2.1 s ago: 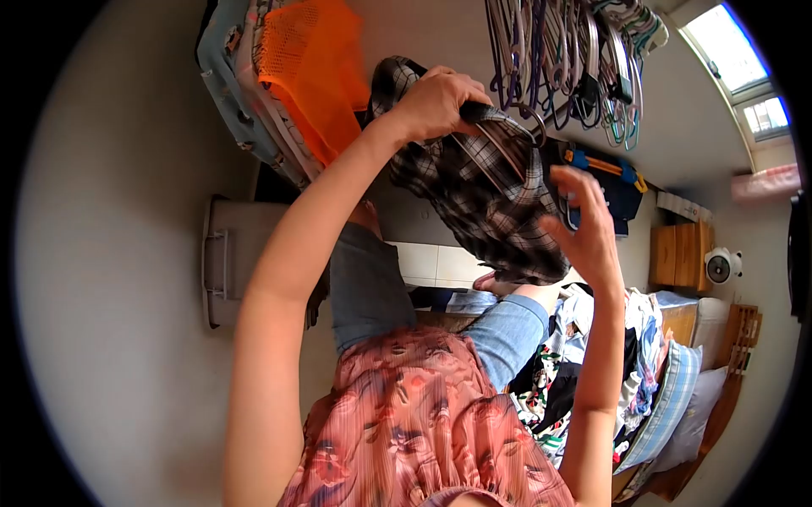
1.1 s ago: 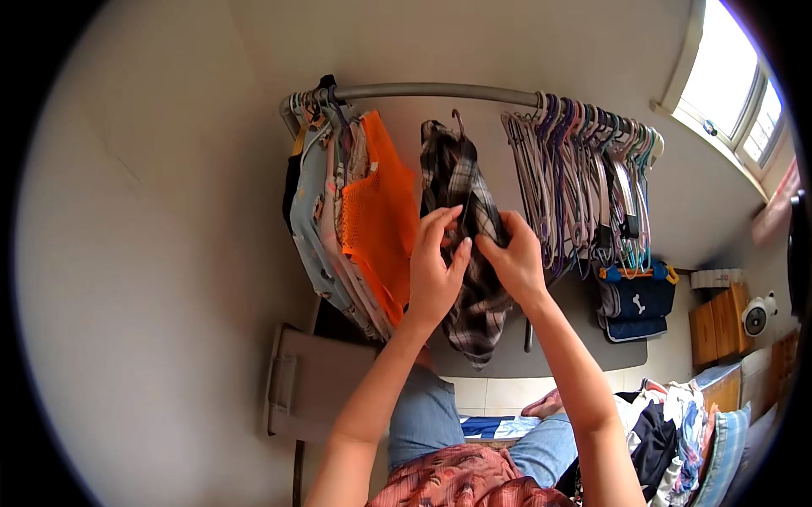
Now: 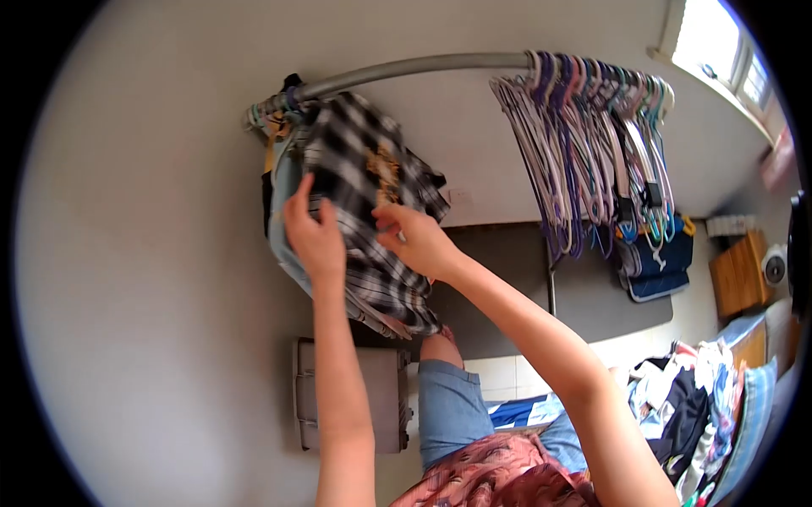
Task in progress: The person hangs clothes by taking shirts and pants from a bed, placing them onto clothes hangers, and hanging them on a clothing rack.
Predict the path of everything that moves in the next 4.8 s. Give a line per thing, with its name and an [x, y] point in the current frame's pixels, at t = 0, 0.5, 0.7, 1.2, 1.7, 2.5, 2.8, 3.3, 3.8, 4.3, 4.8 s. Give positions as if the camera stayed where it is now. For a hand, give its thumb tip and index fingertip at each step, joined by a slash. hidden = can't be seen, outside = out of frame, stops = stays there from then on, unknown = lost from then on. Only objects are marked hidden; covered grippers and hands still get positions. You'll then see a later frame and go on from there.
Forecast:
black and white plaid shirt: [370, 203] [351, 202] [357, 210] stops
camouflage flag-print cardigan: [606, 488] [606, 488] [606, 488] [606, 488] [606, 488] [606, 488] [606, 488] [606, 488] [606, 488] [607, 494] [615, 471]
silver wire hanger: hidden hidden hidden [545, 156] [537, 149] [542, 212] [530, 351] [694, 476] outside outside [643, 503]
left hand: [321, 200]/[308, 175] [394, 277]/[397, 264] [475, 302]/[481, 289] [547, 196]/[530, 176] [547, 180]/[541, 179] [572, 295]/[563, 285] [585, 424]/[586, 408] [628, 450]/[639, 446] [626, 467]/[641, 462] outside/[608, 501] [659, 444]/[657, 447]
right hand: [380, 238]/[377, 211] [438, 308]/[434, 294] [484, 321]/[482, 308] [576, 267]/[578, 234] [563, 239]/[562, 204] [578, 316]/[583, 287] [579, 408]/[586, 376] [694, 459]/[694, 451] outside outside [614, 500]/[629, 498]

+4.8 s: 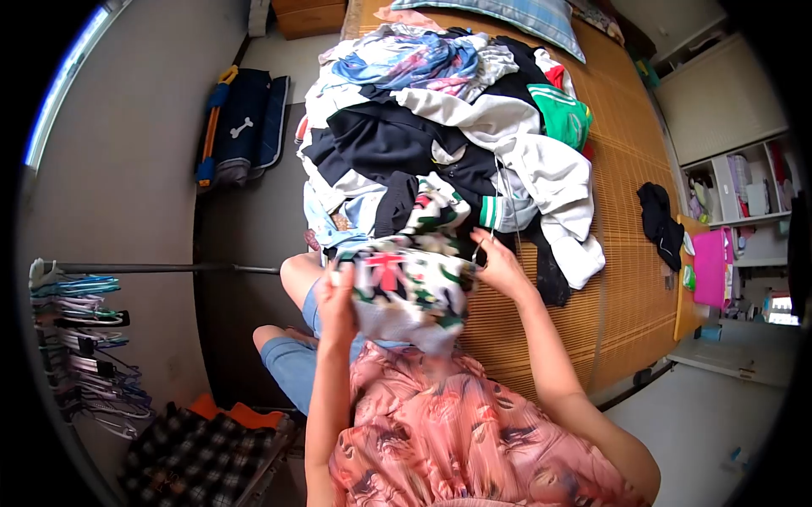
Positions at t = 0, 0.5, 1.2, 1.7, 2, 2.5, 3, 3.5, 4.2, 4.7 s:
camouflage flag-print cardigan: [406, 279] [334, 250] [420, 242] [432, 244] [430, 246] [427, 269] [383, 269] [398, 249] [395, 240] [413, 260]
silver wire hanger: [492, 209] [440, 192] [495, 193] [425, 193] [438, 175] [482, 198] [489, 212] [527, 138] [464, 237] [438, 226]
left hand: [340, 264]/[351, 257] [295, 278]/[284, 267] [383, 265]/[358, 238] [407, 278]/[384, 229] [377, 242]/[365, 216] [376, 261]/[376, 231] [332, 259]/[325, 238] [272, 230]/[256, 215] [344, 253]/[341, 243] [358, 254]/[366, 240]
right hand: [462, 268]/[474, 233] [427, 253]/[425, 232] [495, 220]/[491, 212] [469, 228]/[461, 210] [471, 224]/[461, 200] [481, 278]/[480, 242] [463, 280]/[459, 269] [574, 208]/[566, 196] [470, 261]/[452, 253] [439, 301]/[437, 274]

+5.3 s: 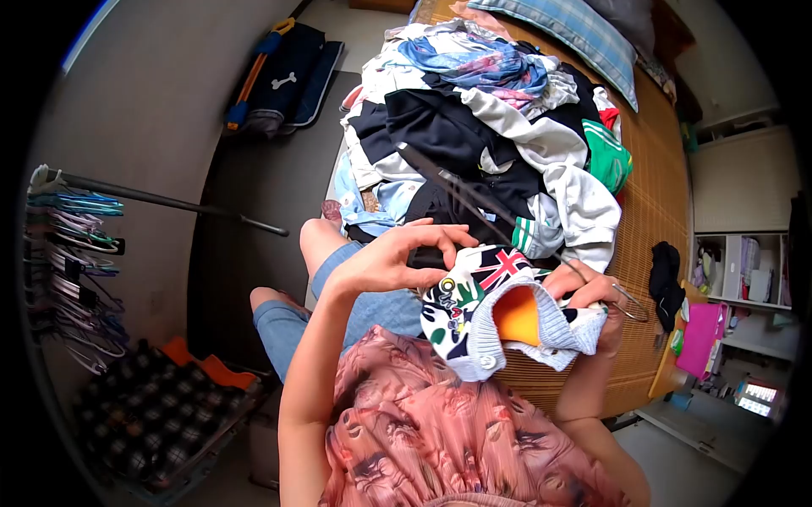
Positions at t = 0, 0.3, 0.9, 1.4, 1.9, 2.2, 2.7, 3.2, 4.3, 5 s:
camouflage flag-print cardigan: [495, 304] [514, 293] [443, 280] [421, 232] [422, 236] [419, 235] [422, 230] [417, 233] [396, 267] [397, 272]
silver wire hanger: [507, 222] [533, 214] [597, 295] [517, 185] [448, 253] [450, 251] [426, 245] [421, 251] [452, 208] [466, 199]
left hand: [445, 288]/[455, 260] [467, 288]/[477, 254] [366, 270]/[357, 259] [372, 269]/[368, 245] [355, 288]/[360, 266] [349, 271]/[353, 261] [353, 279]/[360, 262] [355, 281]/[366, 261] [245, 268]/[239, 257] [348, 307]/[346, 300]
right hand: [578, 322]/[567, 310] [587, 283]/[575, 286] [603, 272]/[596, 253] [528, 242]/[516, 233] [425, 300]/[433, 277] [437, 287]/[444, 280] [410, 302]/[414, 287] [406, 301]/[409, 291] [465, 266]/[461, 263] [470, 259]/[474, 254]

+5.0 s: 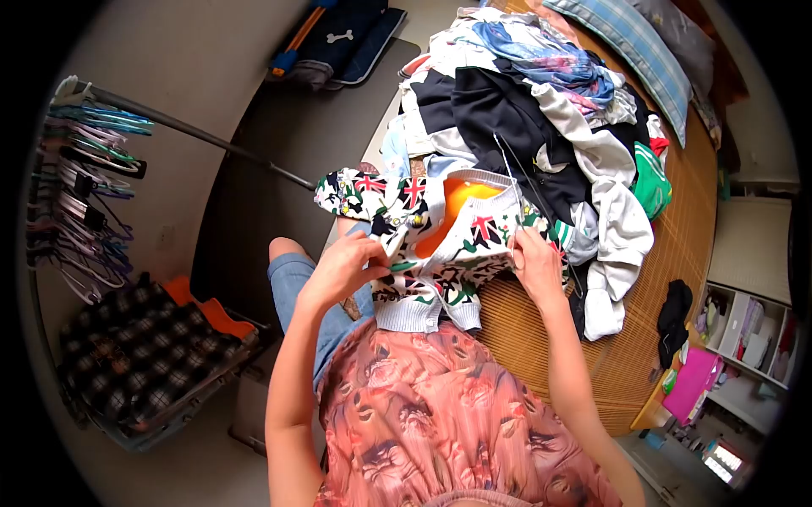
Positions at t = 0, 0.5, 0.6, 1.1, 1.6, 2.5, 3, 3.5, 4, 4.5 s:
camouflage flag-print cardigan: [438, 247] [450, 243] [450, 245] [424, 239] [425, 249] [430, 257] [457, 273] [430, 239] [355, 243] [218, 266]
silver wire hanger: [520, 190] [513, 201] [521, 215] [476, 232] [509, 226] [493, 222] [470, 231] [427, 160] [323, 185] [175, 262]
left hand: [380, 274]/[379, 266] [453, 206]/[426, 190] [435, 208]/[418, 195] [449, 238]/[451, 225] [417, 240]/[422, 216] [378, 263]/[384, 229] [442, 250]/[449, 227] [363, 181]/[368, 184] [259, 245]/[271, 246] [140, 309]/[133, 299]
right hand: [511, 251]/[517, 246] [549, 260]/[549, 240] [552, 264]/[552, 250] [513, 247]/[507, 240] [536, 227]/[528, 232] [510, 221]/[503, 225] [479, 236]/[485, 222] [468, 249]/[471, 241] [356, 219]/[365, 196] [287, 145]/[296, 148]

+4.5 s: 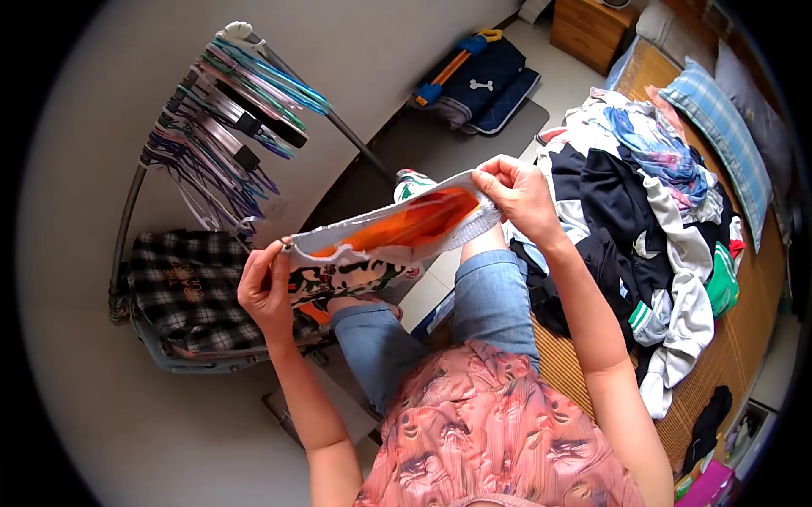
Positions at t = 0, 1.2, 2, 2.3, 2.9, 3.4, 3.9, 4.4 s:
camouflage flag-print cardigan: [381, 247] [314, 271] [341, 252] [343, 240] [353, 265] [332, 273] [288, 303] [313, 285]
silver wire hanger: [343, 228] [283, 266] [316, 218] [349, 185] [346, 231] [328, 222] [302, 264] [300, 238]
left hand: [286, 252]/[283, 241] [280, 273]/[278, 268] [295, 274]/[287, 259] [273, 271]/[268, 261] [282, 284]/[280, 272] [308, 271]/[302, 263] [290, 309]/[267, 298] [302, 287]/[310, 282]
right hand: [474, 176]/[477, 180] [361, 218]/[336, 206] [390, 189]/[383, 187] [422, 173]/[415, 169] [427, 195]/[413, 191] [358, 219]/[343, 207] [286, 260]/[289, 268] [295, 216]/[296, 221]

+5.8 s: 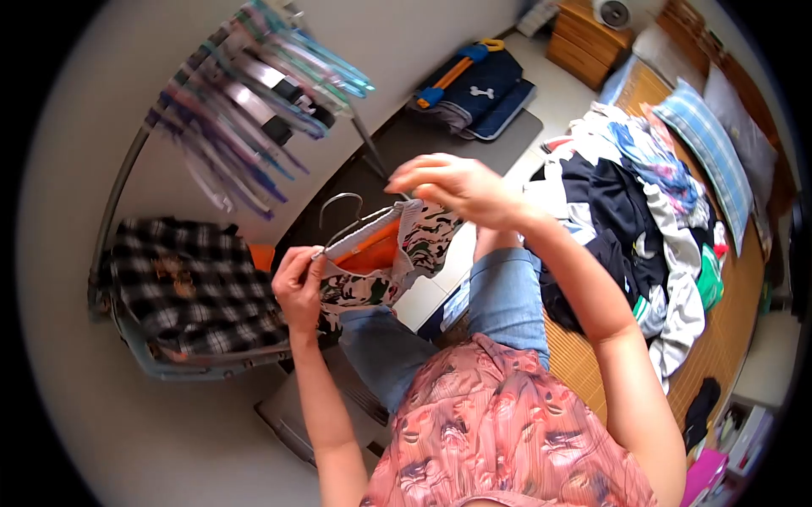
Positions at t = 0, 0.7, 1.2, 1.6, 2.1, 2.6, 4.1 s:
camouflage flag-print cardigan: [381, 260] [312, 308] [280, 286] [240, 315] [161, 279] [145, 283] [197, 270]
silver wire hanger: [355, 224] [311, 236] [272, 227] [225, 231] [138, 215] [116, 238] hidden
left hand: [321, 254]/[320, 251] [280, 268]/[279, 262] [247, 262]/[247, 254] [208, 283]/[189, 287] [203, 265]/[190, 251] [162, 260]/[157, 251] [511, 275]/[513, 270]
right hand: [418, 196]/[394, 189] [400, 239]/[403, 233] [400, 223]/[398, 215] [331, 255]/[342, 255] [212, 245]/[225, 245] [167, 256]/[173, 246] [493, 292]/[491, 281]

